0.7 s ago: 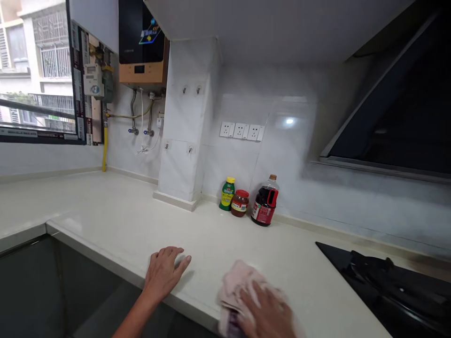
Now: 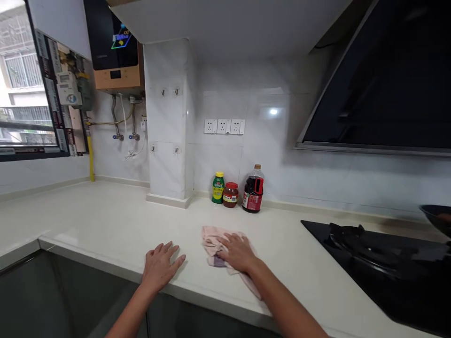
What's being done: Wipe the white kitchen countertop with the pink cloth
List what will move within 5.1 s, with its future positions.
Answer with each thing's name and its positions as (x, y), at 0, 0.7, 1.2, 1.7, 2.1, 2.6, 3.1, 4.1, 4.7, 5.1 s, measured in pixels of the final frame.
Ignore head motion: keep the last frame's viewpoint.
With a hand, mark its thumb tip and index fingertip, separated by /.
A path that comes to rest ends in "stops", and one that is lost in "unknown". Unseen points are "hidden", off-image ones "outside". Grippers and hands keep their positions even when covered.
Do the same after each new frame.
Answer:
pink cloth: (225, 249) (241, 281) (207, 240) (272, 236) (313, 272) (215, 273) (237, 236) (226, 281) (257, 296) (311, 313)
right hand: (220, 263)/(222, 251) (235, 288)/(226, 270) (205, 244)/(200, 234) (266, 238)/(268, 228) (303, 269)/(300, 255) (201, 281)/(197, 259) (231, 239)/(232, 228) (209, 306)/(208, 271) (267, 328)/(245, 285) outside/(292, 298)

